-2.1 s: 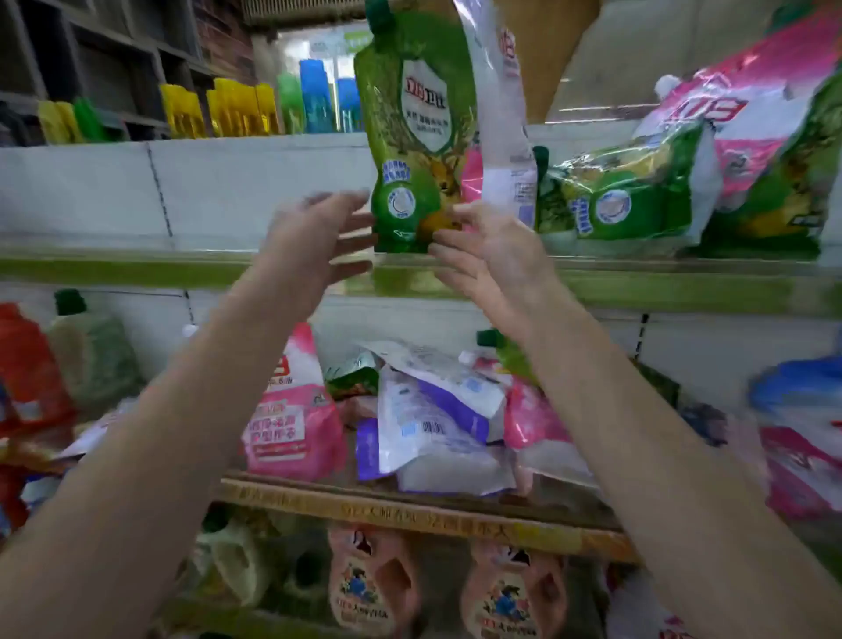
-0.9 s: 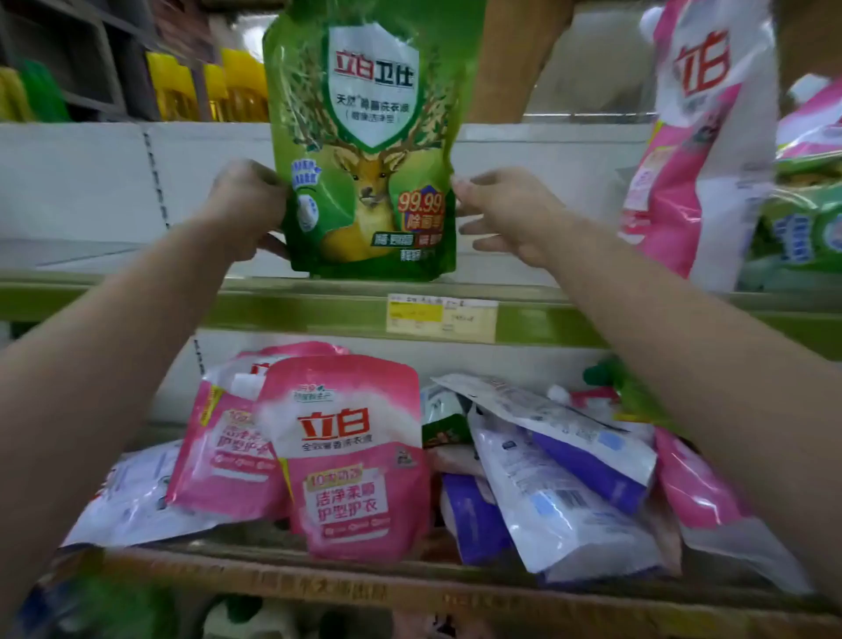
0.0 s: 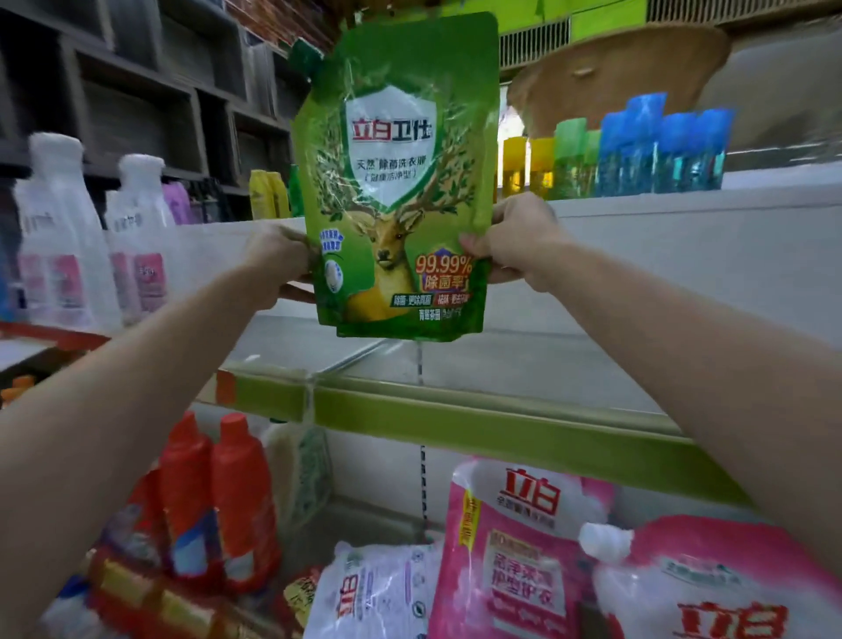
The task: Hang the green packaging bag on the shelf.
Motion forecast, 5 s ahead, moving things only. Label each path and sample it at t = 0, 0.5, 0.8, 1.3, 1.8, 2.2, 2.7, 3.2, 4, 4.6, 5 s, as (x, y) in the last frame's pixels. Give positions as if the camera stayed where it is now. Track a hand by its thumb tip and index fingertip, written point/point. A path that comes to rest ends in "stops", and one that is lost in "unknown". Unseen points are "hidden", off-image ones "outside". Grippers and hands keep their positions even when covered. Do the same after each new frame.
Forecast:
green deer-print detergent pouch: (397, 184) (379, 200) (368, 212) (364, 230) (368, 242) stops
left hand: (318, 263)/(329, 261) (307, 260)/(318, 261) (301, 265)/(311, 269) (316, 269)/(307, 284) (421, 283)/(402, 271) outside outside outside outside outside outside
right hand: (453, 235)/(459, 235) (431, 238)/(437, 238) (420, 242)/(421, 247) (414, 259)/(428, 274) (442, 296)/(456, 296) outside outside outside outside outside outside

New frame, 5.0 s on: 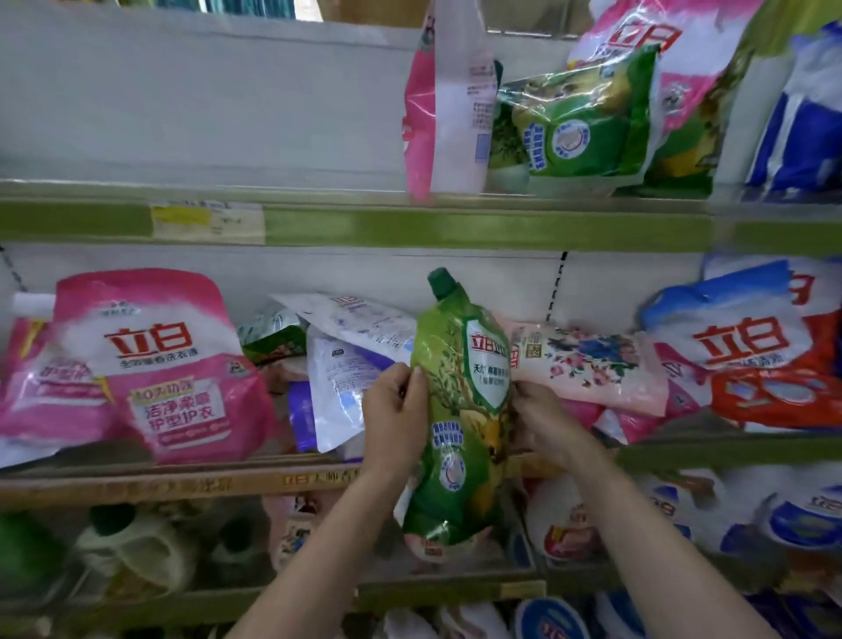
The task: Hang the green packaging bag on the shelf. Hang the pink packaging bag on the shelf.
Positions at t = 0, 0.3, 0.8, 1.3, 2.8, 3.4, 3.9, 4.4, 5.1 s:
green deer-print detergent pouch: (458, 415) (435, 414) (202, 375) outside outside stops
pink and white detergent pouch: (525, 387) (525, 387) (525, 387) (525, 387) (525, 387) (525, 387) (525, 387) (525, 387) outside
left hand: (419, 365)/(418, 395) (373, 351)/(381, 387) outside/(2, 405) outside outside outside outside outside outside
right hand: (498, 387)/(485, 385) (485, 409)/(474, 392) (296, 351)/(290, 362) outside outside outside outside outside outside

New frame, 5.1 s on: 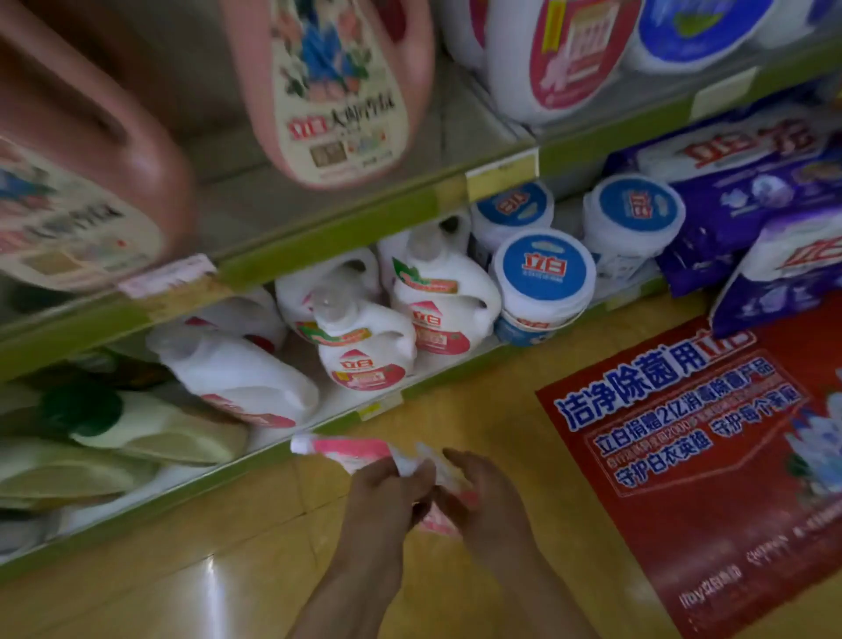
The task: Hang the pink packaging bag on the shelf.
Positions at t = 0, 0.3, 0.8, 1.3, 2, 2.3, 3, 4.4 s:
pink and white detergent pouch: (395, 477) (356, 561) hidden hidden hidden hidden hidden hidden
left hand: (433, 463)/(438, 468) (450, 522)/(446, 575) unknown
right hand: (427, 486)/(434, 447) (400, 584)/(376, 544) unknown

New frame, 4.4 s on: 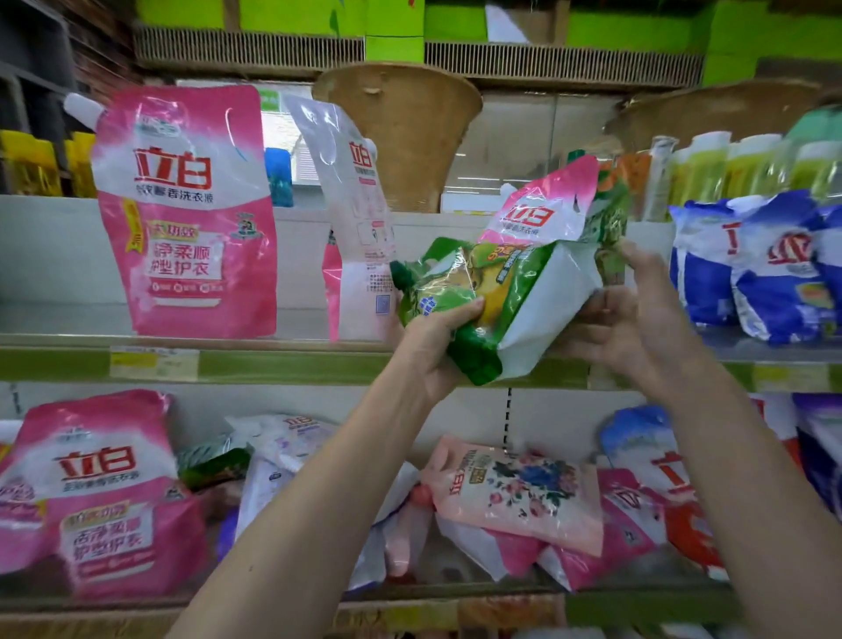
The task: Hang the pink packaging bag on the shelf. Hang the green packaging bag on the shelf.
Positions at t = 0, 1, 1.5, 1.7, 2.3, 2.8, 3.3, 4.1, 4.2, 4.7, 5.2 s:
green deer-print detergent pouch: (497, 300) (95, 280) outside outside (37, 196) (22, 211) stops
green deer-print detergent pouch: (608, 224) (608, 224) (608, 224) (608, 224) (608, 224) (608, 224) (608, 224) (608, 224) (608, 224) (608, 224) (601, 243)
left hand: (493, 312)/(492, 309) (29, 350)/(58, 320) outside outside outside outside outside outside outside (447, 316)/(449, 283) (607, 292)/(597, 300)
right hand: (594, 249)/(557, 300) (196, 199)/(187, 218) outside outside (93, 193)/(81, 200) outside outside outside/(10, 278) outside/(80, 286) (525, 329)/(538, 325) (596, 273)/(603, 280)

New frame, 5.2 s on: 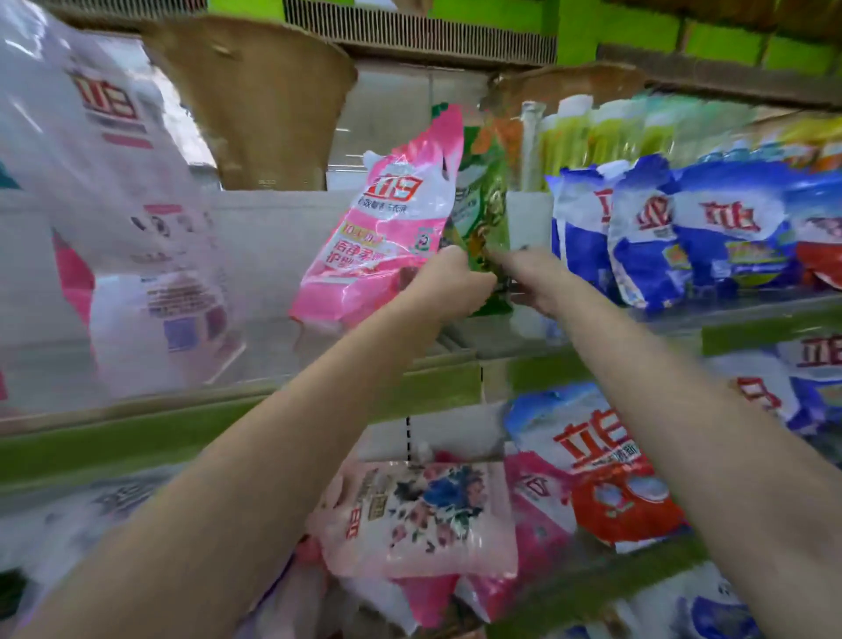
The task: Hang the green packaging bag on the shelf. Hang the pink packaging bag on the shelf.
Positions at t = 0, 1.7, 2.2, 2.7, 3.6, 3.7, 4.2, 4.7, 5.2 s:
green deer-print detergent pouch: (479, 217) outside hidden outside outside outside stops
left hand: (491, 278)/(482, 288) outside unknown

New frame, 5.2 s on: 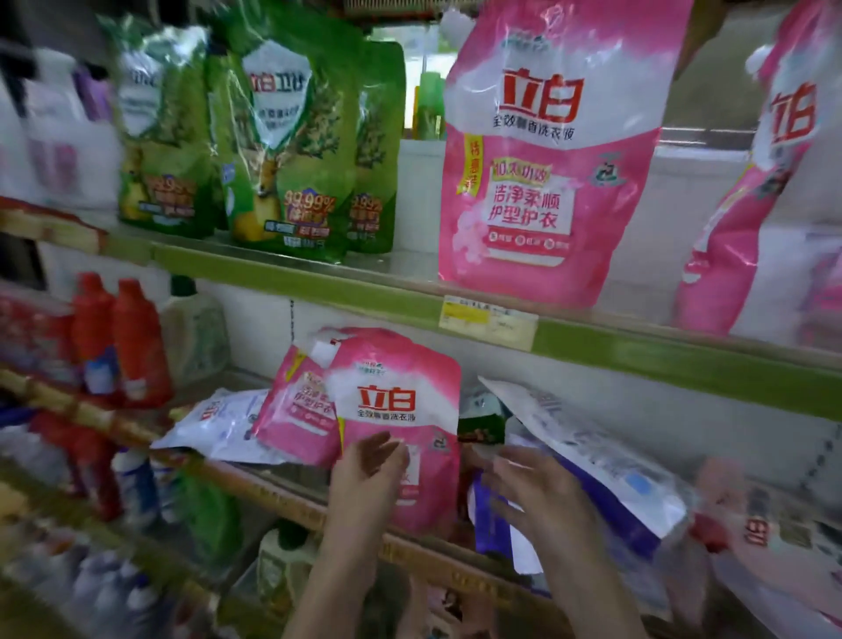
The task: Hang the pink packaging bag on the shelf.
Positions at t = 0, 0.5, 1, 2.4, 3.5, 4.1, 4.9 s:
pink and white detergent pouch: (770, 184) (770, 184) (770, 184) (770, 184) (770, 184) (766, 162) outside
left hand: (407, 443)/(399, 427) (765, 389)/(754, 356) outside outside outside (733, 276)/(701, 251) outside
right hand: (492, 459)/(491, 454) (811, 407)/(810, 394) outside outside outside (771, 161)/(802, 153) outside

